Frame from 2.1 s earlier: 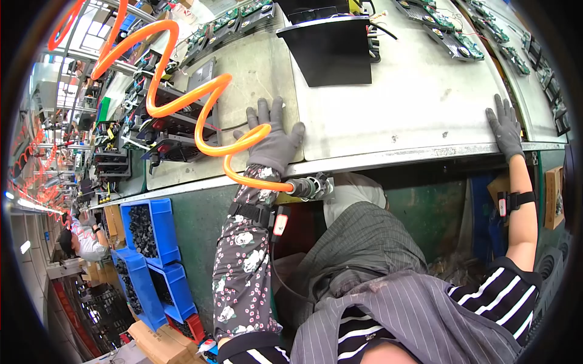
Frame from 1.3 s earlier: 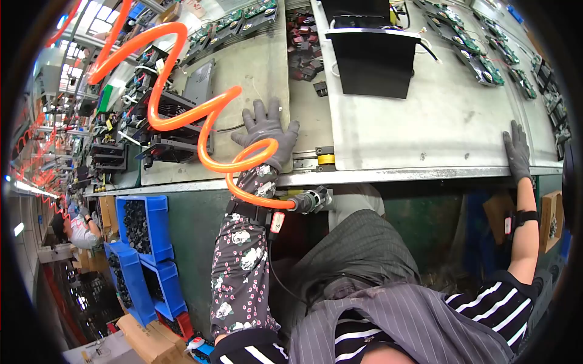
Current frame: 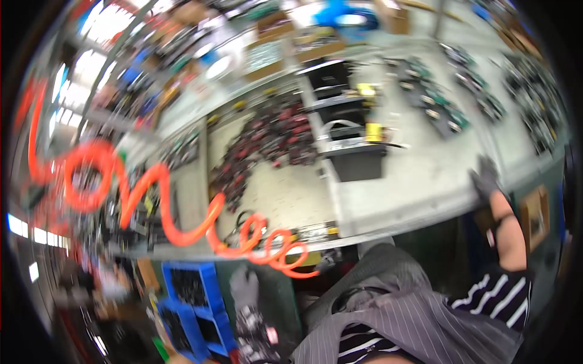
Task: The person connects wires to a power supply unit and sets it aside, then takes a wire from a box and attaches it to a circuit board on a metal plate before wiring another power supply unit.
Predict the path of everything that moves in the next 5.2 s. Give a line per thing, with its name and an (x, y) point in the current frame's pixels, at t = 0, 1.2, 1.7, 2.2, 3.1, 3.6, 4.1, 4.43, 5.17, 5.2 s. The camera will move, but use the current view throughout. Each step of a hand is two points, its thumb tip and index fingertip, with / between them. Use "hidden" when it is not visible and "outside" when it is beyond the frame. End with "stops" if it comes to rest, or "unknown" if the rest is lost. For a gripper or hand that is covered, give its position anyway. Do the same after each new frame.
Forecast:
power supply unit with black panel and yellow transformer: (355, 153) (355, 153) (355, 153) (355, 153) (358, 160) (381, 167) (373, 167) (377, 160) stops
green circuit board on dark metal plate: (407, 71) (407, 71) (404, 66) (382, 69) stops
green circuit board on dark metal plate: (424, 93) (424, 93) (420, 94) (410, 83) (414, 75) stops
green circuit board on dark metal plate: (445, 118) (445, 118) (446, 118) (437, 85) (440, 71) stops
left hand: (254, 274)/(248, 269) (397, 70)/(409, 63) (396, 83)/(402, 79) (392, 89)/(394, 87) (333, 153)/(337, 152) (358, 195)/(356, 179) (331, 201)/(325, 182) (362, 149)/(356, 141) (360, 144)/(356, 142) (361, 144)/(357, 141)
right hand: (471, 173)/(481, 156) (472, 169)/(480, 154) (452, 127)/(447, 137) (451, 91)/(450, 100) (384, 155)/(379, 186) (403, 163)/(386, 150) (391, 149)/(380, 132) (399, 157)/(403, 153) (459, 199)/(444, 195) (466, 204)/(448, 201)

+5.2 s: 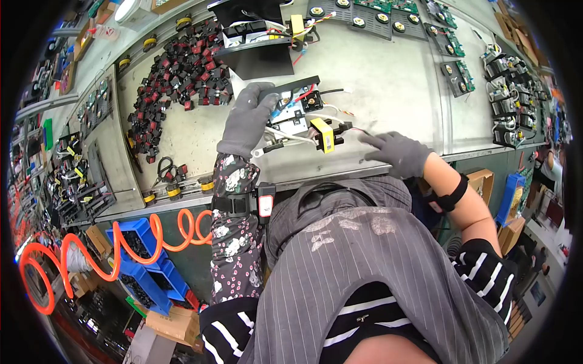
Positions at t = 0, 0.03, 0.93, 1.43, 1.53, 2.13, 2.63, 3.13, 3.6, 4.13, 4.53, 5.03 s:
left hand: (276, 97)/(273, 90) (276, 96)/(274, 90) (277, 96)/(272, 89) (274, 95)/(271, 89) (272, 95)/(267, 88) (278, 93)/(269, 86) (279, 93)/(270, 86) (278, 92)/(271, 88) (280, 94)/(272, 88) (274, 89)/(277, 77) (259, 93)/(266, 82) (262, 91)/(267, 84)
right hand: (389, 168)/(372, 159) (396, 172)/(377, 162) (332, 85)/(330, 91) (309, 97)/(302, 101) (308, 101)/(307, 103) (320, 97)/(326, 96) (325, 106)/(333, 97) (322, 98)/(333, 94) (328, 106)/(333, 100) (321, 108)/(329, 101) (290, 88)/(292, 78) (308, 91)/(303, 80)

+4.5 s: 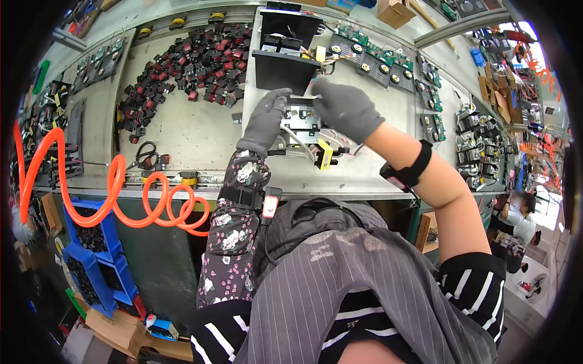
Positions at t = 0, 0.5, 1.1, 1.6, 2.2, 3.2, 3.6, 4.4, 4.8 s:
power supply unit with black panel and yellow transformer: (302, 125) (308, 125) (308, 126) (309, 126) (312, 126) (308, 126) (309, 127) (309, 126) (311, 145)
right hand: (317, 100)/(320, 94) (329, 108)/(329, 99) (325, 116)/(346, 119) (330, 120)/(348, 125) (336, 119)/(343, 124) (331, 115)/(333, 117) (331, 112)/(338, 117) (329, 118)/(334, 120) (331, 138)/(337, 144)

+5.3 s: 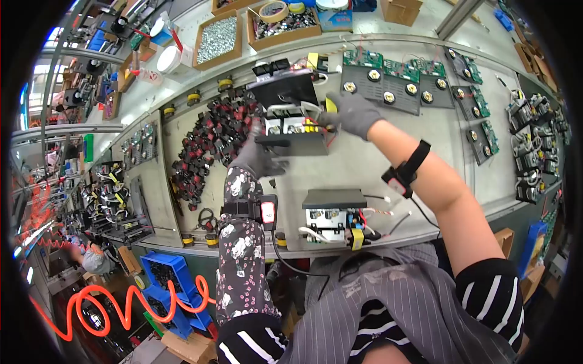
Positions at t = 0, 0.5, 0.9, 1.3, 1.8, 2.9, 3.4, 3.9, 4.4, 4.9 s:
power supply unit with black panel and yellow transformer: (293, 132) (305, 158) (304, 134) (311, 126) (341, 145) (318, 159) stops
left hand: (257, 123)/(278, 143) (273, 146)/(288, 152) (273, 144)/(275, 117) (287, 129)/(281, 115) (333, 129)/(328, 118) (304, 134)/(297, 130) stops
right hand: (324, 116)/(332, 101) (353, 110)/(336, 133) (353, 119)/(356, 91) (353, 153)/(360, 127) (374, 183)/(385, 177) (324, 154)/(322, 142) (333, 153)/(339, 148) (331, 147)/(341, 145) (339, 152)/(344, 146) (341, 163)/(330, 152)

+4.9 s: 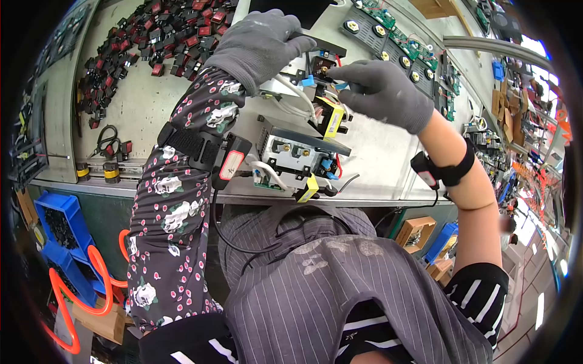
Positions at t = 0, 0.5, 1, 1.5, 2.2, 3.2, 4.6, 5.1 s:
power supply unit with black panel and yellow transformer: (302, 80) (301, 79) (300, 80) (300, 79) (291, 75) (293, 81) (298, 82) (300, 82)
left hand: (314, 42)/(292, 36) (307, 42)/(292, 35) (314, 44)/(290, 38) (310, 41)/(292, 36) (276, 33)/(280, 33) (277, 38)/(277, 40) (281, 38)/(278, 44) (288, 41)/(282, 45)
right hand: (346, 95)/(332, 76) (338, 86)/(341, 74) (337, 75)/(347, 73) (339, 77)/(340, 75) (319, 57)/(318, 52) (310, 59)/(312, 50) (332, 64)/(340, 70) (337, 78)/(337, 76)

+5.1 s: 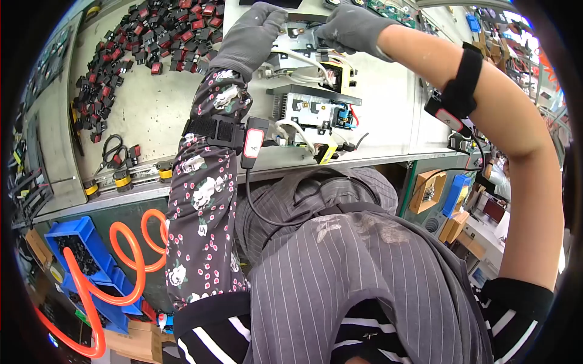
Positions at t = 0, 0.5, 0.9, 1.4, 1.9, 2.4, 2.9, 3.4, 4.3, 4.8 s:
power supply unit with black panel and yellow transformer: (301, 49) (295, 49) (305, 61) stops
left hand: (285, 13)/(278, 19) (279, 13)/(271, 17) outside/(257, 10) outside outside outside outside outside stops
right hand: (334, 40)/(332, 40) (323, 35)/(327, 41) outside/(353, 18) outside/(280, 14) outside outside (330, 15)/(320, 7) outside outside outside

